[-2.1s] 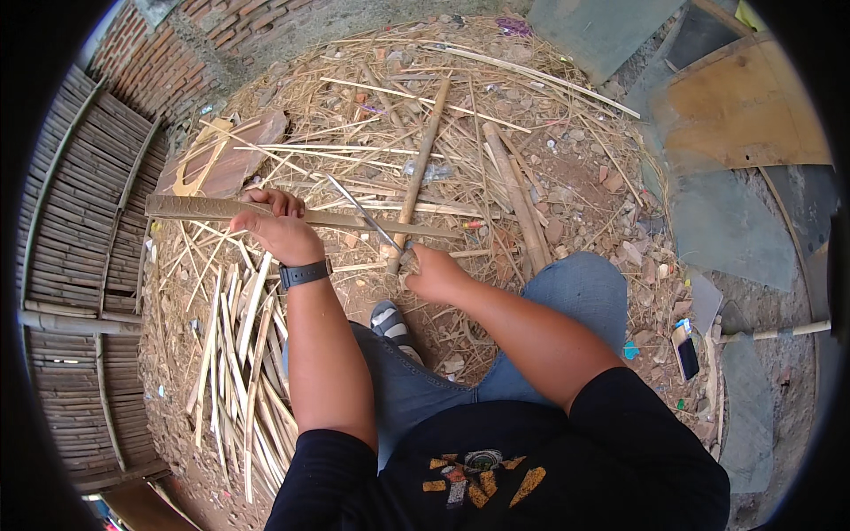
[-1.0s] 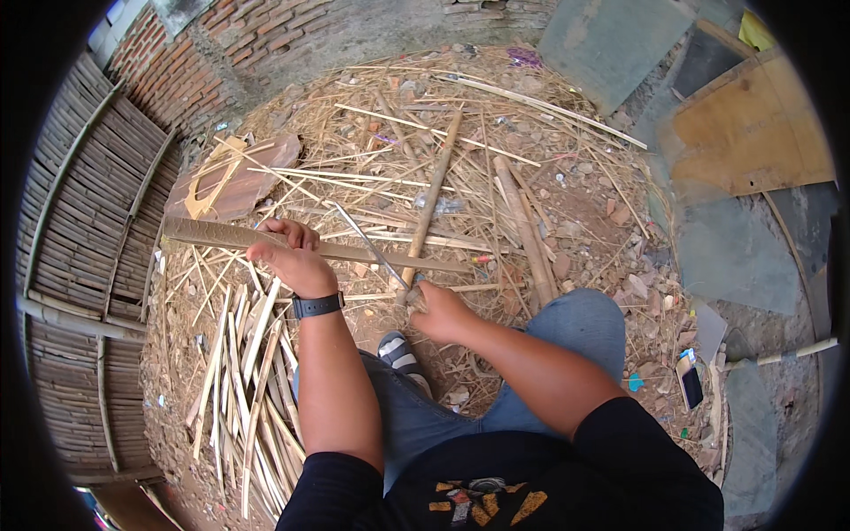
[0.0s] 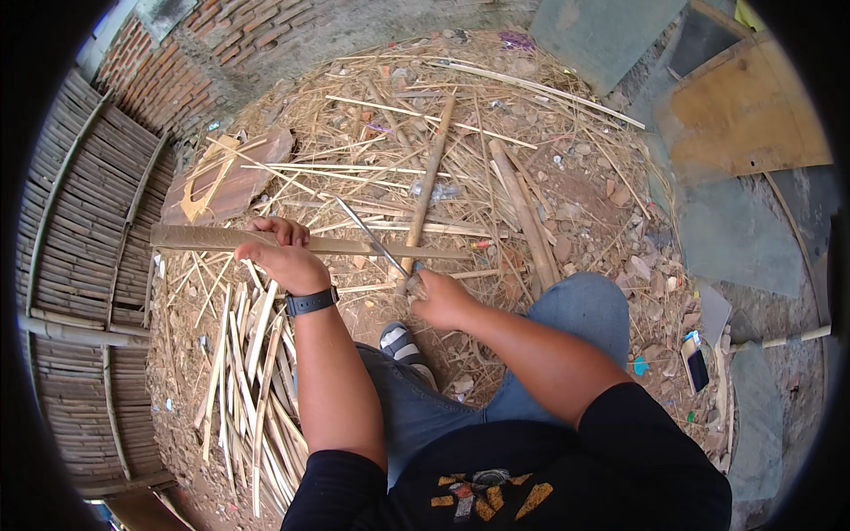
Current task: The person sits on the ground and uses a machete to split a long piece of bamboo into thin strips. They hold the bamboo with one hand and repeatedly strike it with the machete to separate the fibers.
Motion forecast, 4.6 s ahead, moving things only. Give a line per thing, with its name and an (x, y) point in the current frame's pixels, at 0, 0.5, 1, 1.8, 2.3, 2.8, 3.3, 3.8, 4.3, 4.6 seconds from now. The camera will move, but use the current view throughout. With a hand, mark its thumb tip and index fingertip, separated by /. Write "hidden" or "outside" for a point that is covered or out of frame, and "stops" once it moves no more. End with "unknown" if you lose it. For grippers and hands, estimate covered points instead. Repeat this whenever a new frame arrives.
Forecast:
machete: (382, 251) (383, 252) (386, 252) (389, 251) (389, 250) (394, 249) (397, 247) (401, 246) (385, 250) (382, 252)
left hand: (226, 258)/(267, 221) (224, 258)/(266, 222) (224, 256)/(265, 222) (223, 251)/(265, 222) (226, 248)/(268, 221) (227, 244)/(269, 224) (241, 249)/(284, 224) (247, 255)/(291, 225) (234, 258)/(273, 231) (227, 260)/(269, 239)

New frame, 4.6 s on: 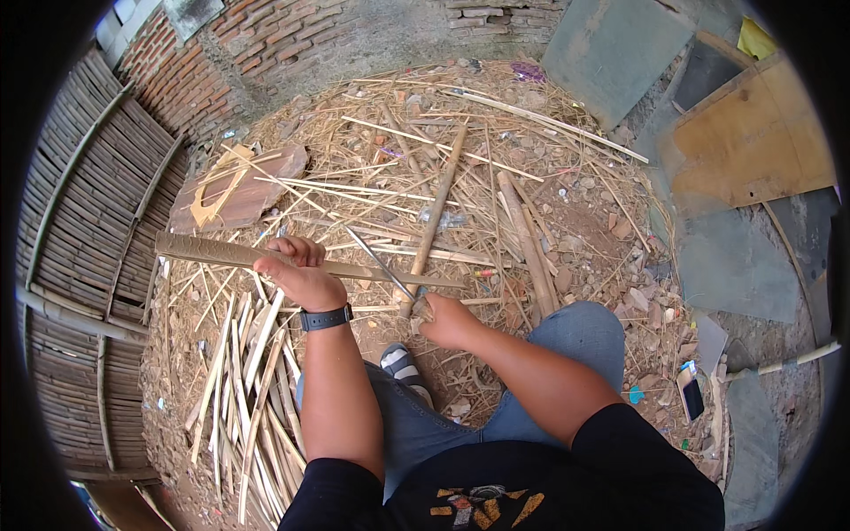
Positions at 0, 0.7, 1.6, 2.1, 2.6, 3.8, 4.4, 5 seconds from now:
left hand: (246, 265)/(287, 250) (254, 271)/(293, 251) (249, 264)/(290, 249) (248, 262)/(289, 248) (248, 260)/(288, 247) (247, 255)/(290, 246) (268, 230)/(295, 244) (262, 234)/(291, 245)

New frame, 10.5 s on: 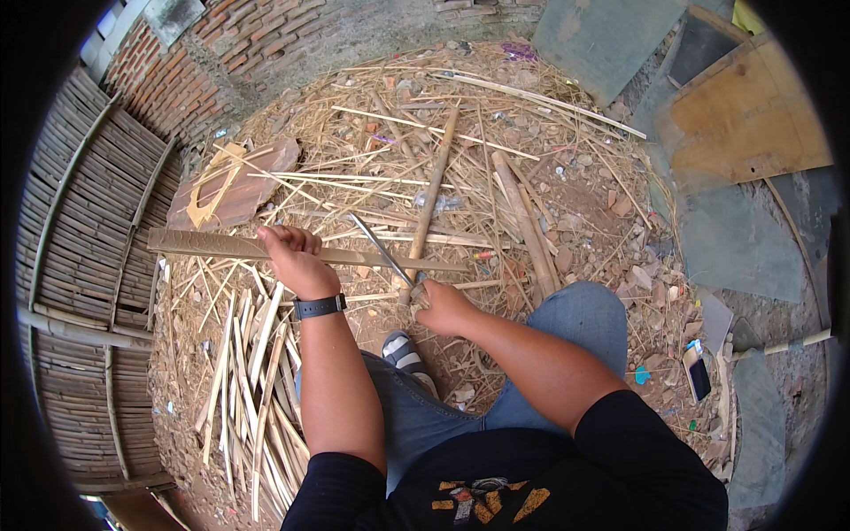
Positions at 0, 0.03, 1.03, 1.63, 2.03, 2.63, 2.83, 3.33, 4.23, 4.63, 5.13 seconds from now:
left hand: (255, 229)/(285, 241) (256, 228)/(286, 241) (266, 222)/(285, 237) stops

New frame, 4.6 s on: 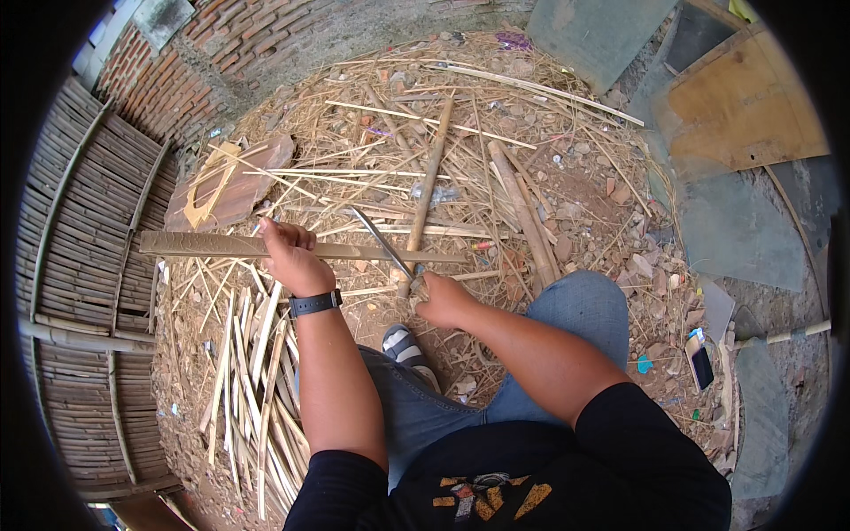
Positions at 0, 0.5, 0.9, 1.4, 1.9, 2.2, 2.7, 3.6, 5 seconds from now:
wide bamboo slat: (323, 251) (324, 250) (324, 250) (324, 250) (323, 251) (324, 250) (325, 250) (324, 251) (345, 225)
machete: (390, 252) (391, 252) (391, 253) (393, 252) (396, 254) (395, 253) (387, 252) (378, 255) (395, 204)
left hand: (260, 219)/(281, 232) (262, 218)/(281, 231) (262, 218)/(281, 231) (263, 217)/(283, 238) (262, 218)/(281, 231) (258, 221)/(280, 232) (254, 226)/(279, 233) (247, 228)/(276, 234) (195, 290)/(221, 281)
right hand: (419, 307)/(428, 283) (418, 307)/(428, 284) (419, 307)/(428, 284) (418, 308)/(430, 286) (418, 308)/(430, 286) (421, 306)/(430, 284) (419, 304)/(426, 282) (414, 305)/(421, 287) (436, 266)/(442, 239)

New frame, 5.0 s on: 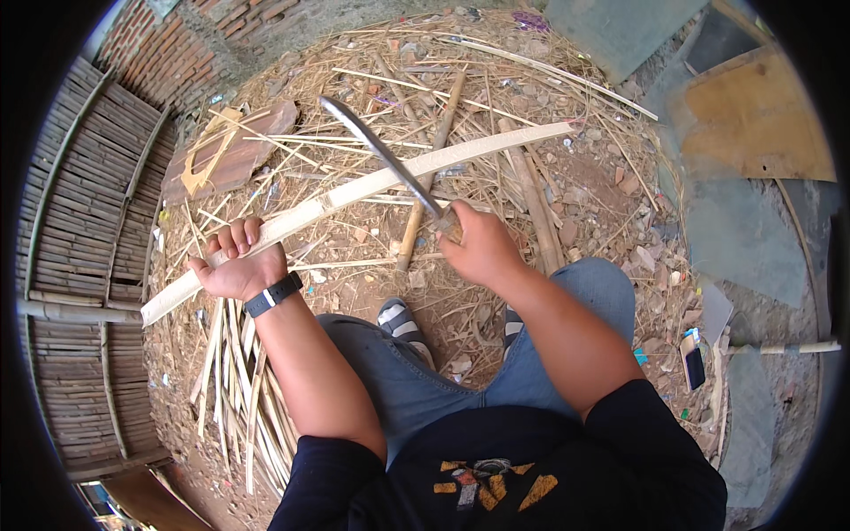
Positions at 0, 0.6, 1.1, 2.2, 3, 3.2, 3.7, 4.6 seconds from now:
wide bamboo slat: (348, 192) (344, 196) (374, 187) (425, 145) (430, 199) (400, 178) (360, 155) (396, 142)
machete: (402, 173) (416, 149) (514, 137) (566, 119) (450, 117) (436, 119) (459, 72) (399, 188)
left hand: (187, 259)/(214, 248) (181, 256)/(207, 248) (207, 204)/(227, 197) (354, 136)/(305, 100) (407, 215)/(389, 212) (370, 199)/(356, 196) (320, 206)/(305, 209) (350, 213)/(333, 214)
right hand: (442, 241)/(450, 213) (428, 228)/(430, 219) (478, 184)/(475, 173) (514, 166)/(513, 157) (450, 219)/(449, 192) (457, 197)/(462, 162) (489, 147)/(505, 131) (471, 213)/(469, 184)

